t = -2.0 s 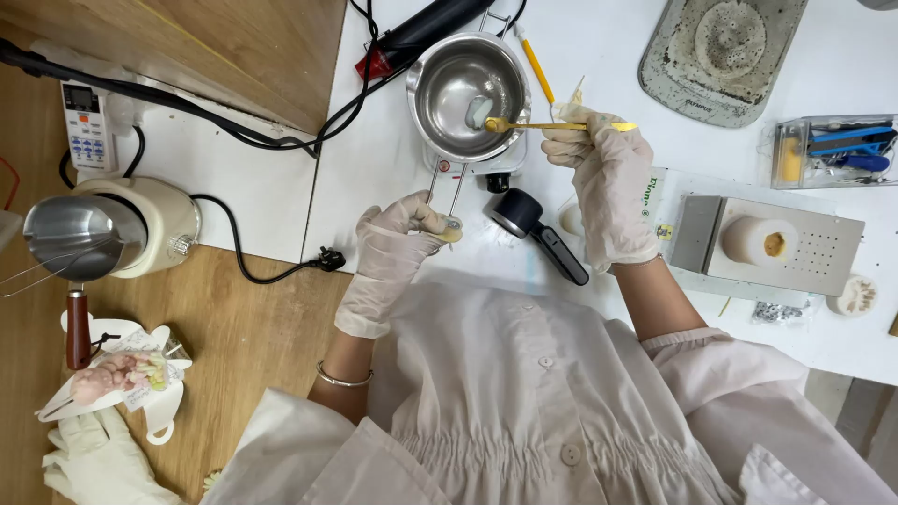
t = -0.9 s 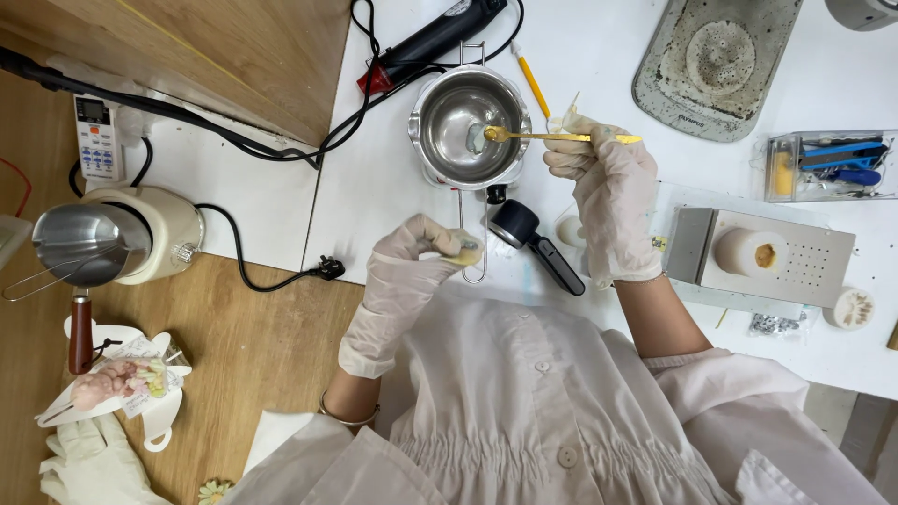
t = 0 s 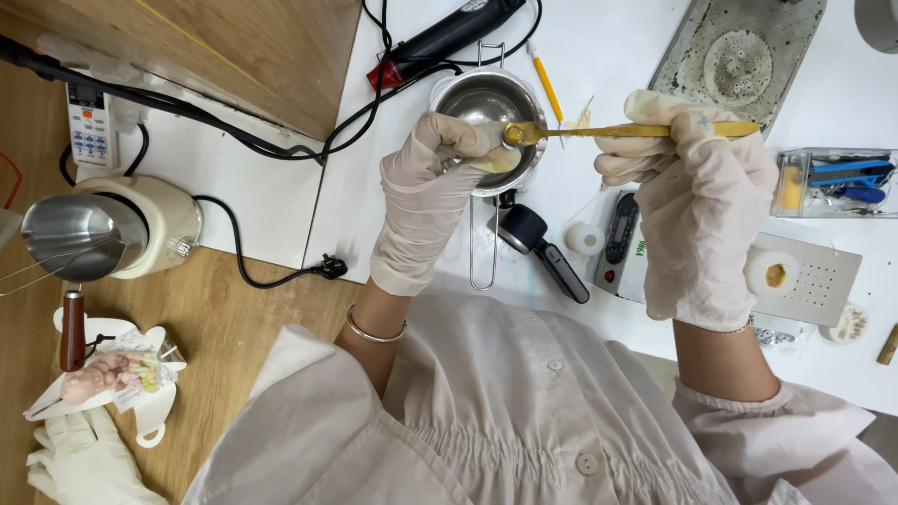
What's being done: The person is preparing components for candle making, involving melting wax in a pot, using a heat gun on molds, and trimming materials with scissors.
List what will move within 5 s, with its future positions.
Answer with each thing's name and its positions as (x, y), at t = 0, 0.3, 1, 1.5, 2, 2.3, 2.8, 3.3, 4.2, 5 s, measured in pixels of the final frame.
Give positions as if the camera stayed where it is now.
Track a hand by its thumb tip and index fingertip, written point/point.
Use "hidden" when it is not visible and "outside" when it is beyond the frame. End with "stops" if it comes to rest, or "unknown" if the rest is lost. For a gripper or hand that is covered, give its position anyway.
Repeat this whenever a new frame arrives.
gold long-handled spoon: (629, 132) (635, 128) (642, 131) (648, 128) (601, 129) (601, 133) (522, 163) (516, 169) (516, 169) (502, 165)
candle wick with metal tab: (508, 143) (508, 139) (507, 135) (509, 138) (500, 148) (497, 151) (495, 153) (498, 152) (516, 153) (530, 156)
left hand: (505, 156)/(471, 148) (500, 155)/(471, 145) (506, 152)/(469, 144) (508, 156)/(470, 149) (493, 166)/(464, 159) (486, 168)/(460, 162) (483, 169)/(456, 165) (494, 175)/(458, 169) (507, 165)/(473, 162) (520, 174)/(481, 169)
right hand: (703, 130)/(665, 129) (713, 130)/(676, 125) (715, 137)/(677, 120) (722, 128)/(679, 120) (663, 121)/(620, 118) (665, 130)/(633, 123) (540, 166)/(534, 154) (584, 173)/(595, 126) (516, 192)/(511, 178) (526, 191)/(520, 179)

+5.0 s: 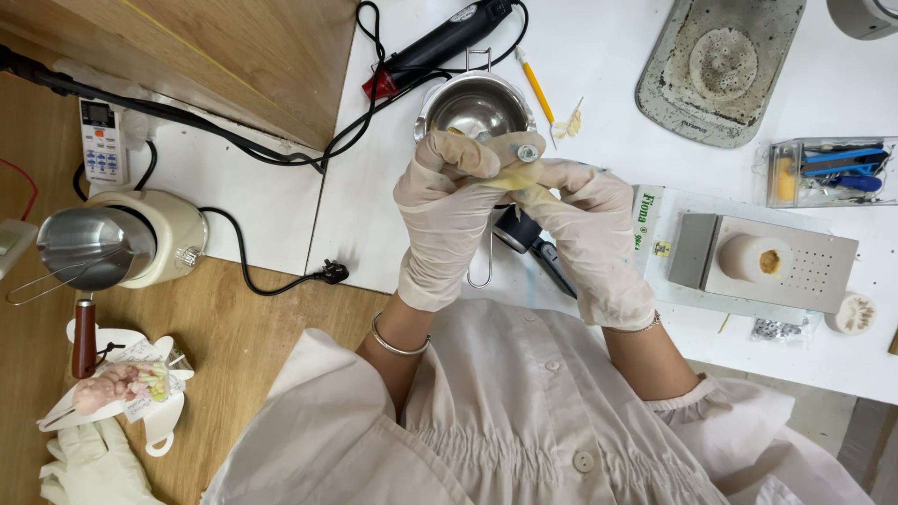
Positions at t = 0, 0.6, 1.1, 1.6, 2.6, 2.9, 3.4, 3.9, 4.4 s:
gold long-handled spoon: (499, 163) (492, 162) (525, 180) (554, 178) (552, 188) (557, 188) (557, 192) (527, 172) (483, 164)
candle wick with metal tab: (526, 153) (410, 143) (420, 157) (466, 139) (473, 144) (473, 145) (470, 145) (461, 145) (492, 156)
left hand: (516, 171)/(477, 167) (417, 155)/(374, 162) (425, 174)/(387, 176) (458, 157)/(427, 165) (470, 158)/(432, 168) (471, 165)/(435, 172) (461, 162)/(430, 174) (463, 159)/(418, 158) (492, 170)/(458, 158)
right hand: (523, 188)/(517, 176) (510, 178)/(526, 162) (527, 187)/(538, 188) (614, 215)/(617, 211) (616, 234)/(626, 238) (622, 235)/(629, 227) (620, 241)/(631, 237) (550, 178)/(550, 184) (548, 187)/(545, 174)

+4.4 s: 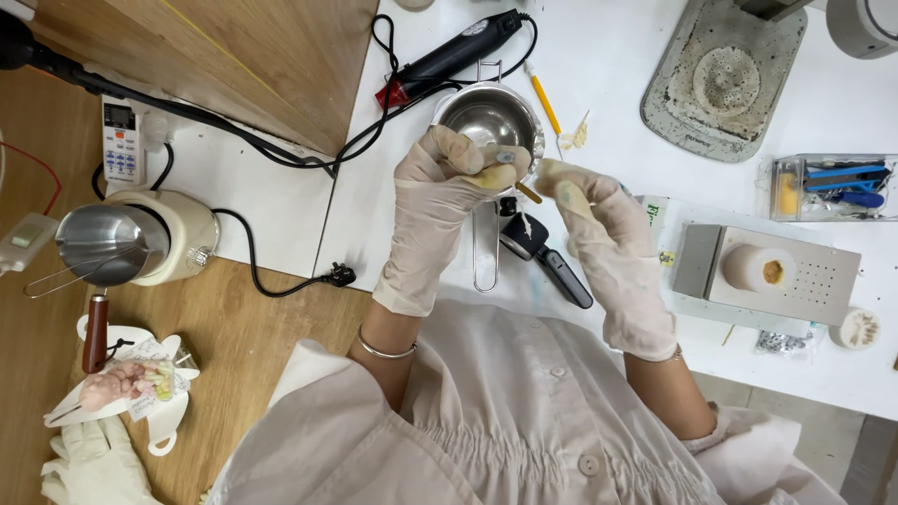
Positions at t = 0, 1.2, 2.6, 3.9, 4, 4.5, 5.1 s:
candle wick with metal tab: (505, 159) (579, 237) (593, 238) (616, 220) (613, 222) (606, 227) (645, 277)
left hand: (504, 172)/(472, 160) (577, 279)/(555, 221) (588, 256)/(569, 209) (613, 256)/(623, 210) (613, 251)/(618, 217) (608, 246)/(611, 225) (641, 303)/(657, 284)
right hand: (558, 191)/(555, 178) (583, 267)/(595, 242) (610, 238)/(628, 213) (601, 255)/(600, 239) (598, 260)/(590, 244) (590, 258)/(573, 228) (636, 306)/(625, 281)

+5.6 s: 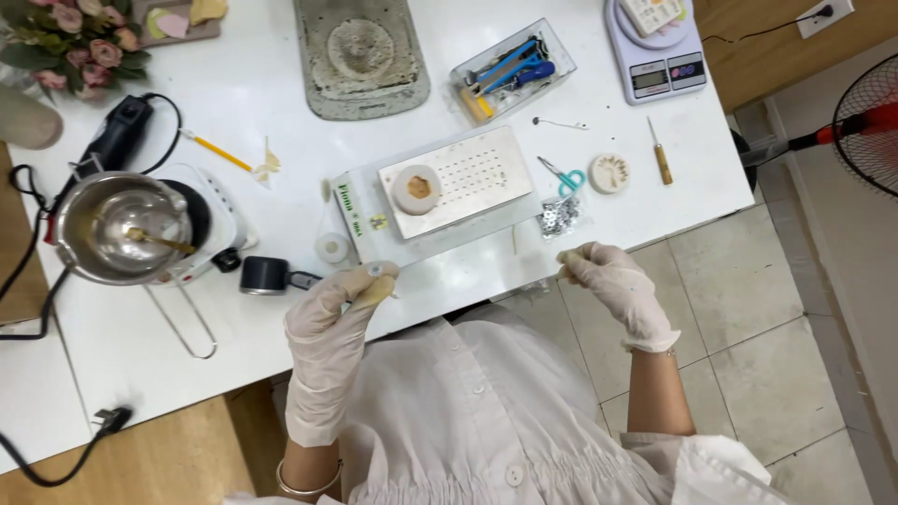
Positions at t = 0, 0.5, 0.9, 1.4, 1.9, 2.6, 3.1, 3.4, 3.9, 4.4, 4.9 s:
candle wick with metal tab: (376, 272) (510, 315) (568, 320) (455, 380) (357, 391) (361, 316) (429, 305) (472, 304) (542, 284) (591, 282) (612, 287)
black handheld fan: (286, 278) (286, 278) (286, 278) (286, 278) (313, 280) (406, 340) (507, 327) (556, 349) (672, 336) (740, 331) (756, 333)
left hand: (389, 287)/(382, 270) (518, 316)/(511, 305) (566, 322)/(565, 308) (460, 380)/(450, 378) (362, 391)/(346, 392) (367, 329)/(350, 318) (428, 319)/(419, 306) (462, 317)/(461, 302) (520, 297)/(529, 280) (573, 295)/(582, 279) (593, 300)/(605, 283)
right hand: (559, 257)/(558, 266) (589, 245)/(590, 235) (584, 285)/(575, 263) (434, 317)/(426, 293) (328, 283)/(338, 252) (437, 310)/(432, 269) (510, 311)/(522, 274) (543, 313)/(569, 280) (609, 318)/(645, 286) (645, 317)/(691, 289) (657, 317)/(700, 293)

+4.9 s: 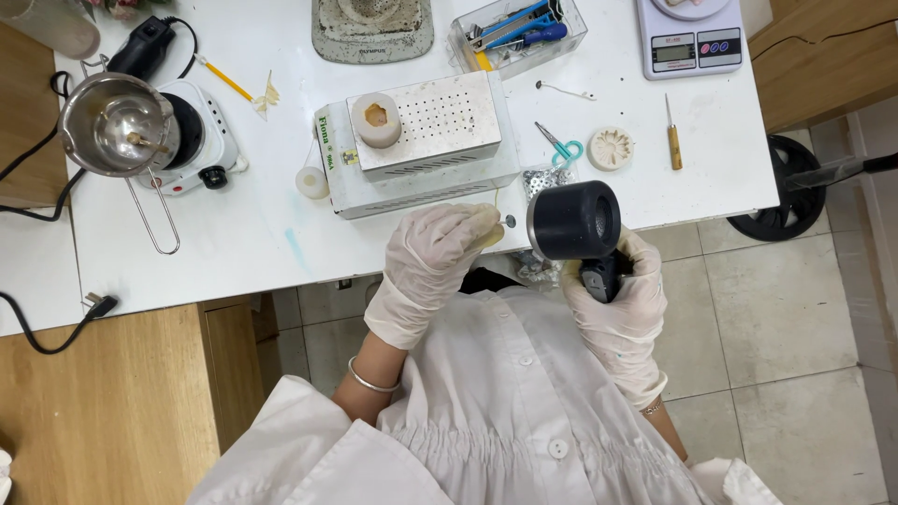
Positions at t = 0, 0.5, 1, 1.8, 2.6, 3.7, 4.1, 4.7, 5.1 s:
candle wick with metal tab: (507, 222) (521, 228) (543, 233) (562, 237) (557, 240) (558, 219) (558, 225) (522, 226) (443, 214)
black handheld fan: (584, 236) (608, 248) (643, 259) (691, 268) (693, 266) (688, 249) (669, 256) (629, 253) (524, 224)
left hand: (490, 238)/(492, 214) (507, 244)/(508, 220) (526, 251)/(529, 226) (546, 250)/(548, 231) (546, 254)/(543, 239) (547, 233)/(544, 216) (541, 240)/(542, 222) (508, 244)/(507, 226) (437, 234)/(428, 218)
right hand: (566, 261)/(614, 233) (575, 266)/(619, 239) (592, 273)/(637, 244) (613, 277)/(657, 248) (611, 272)/(655, 242) (613, 269)/(654, 237) (602, 271)/(642, 240) (579, 261)/(620, 225) (526, 244)/(565, 202)

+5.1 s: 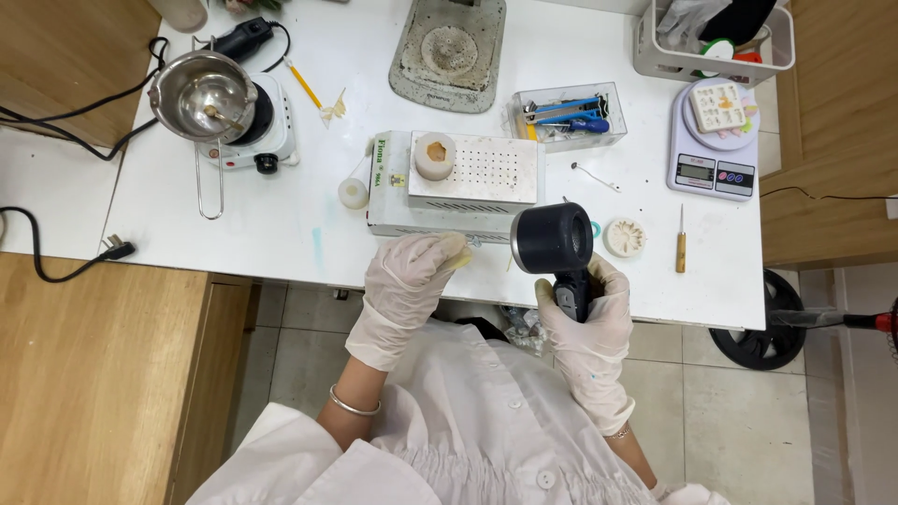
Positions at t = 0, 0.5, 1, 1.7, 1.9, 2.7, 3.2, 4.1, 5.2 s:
candle wick with metal tab: (473, 241) (389, 204) (385, 192) (415, 198) (421, 201) (440, 212) (421, 206) (484, 215) (492, 225)
black handheld fan: (558, 254) (503, 165) (481, 181) (501, 200) (522, 207) (528, 203) (517, 146) (520, 178) (552, 217)
left hand: (463, 257)/(460, 241) (384, 220)/(375, 204) (386, 209)/(376, 188) (407, 203)/(421, 195) (411, 201)/(429, 201) (428, 208)/(428, 202) (413, 209)/(405, 201) (472, 220)/(465, 188) (476, 238)/(486, 224)
right hand: (540, 286)/(582, 258) (492, 197)/(532, 173) (459, 215)/(500, 186) (473, 231)/(502, 208) (494, 227)/(521, 205) (508, 226)/(530, 204) (509, 176)/(530, 162) (522, 210)/(545, 174) (546, 244)/(572, 214)

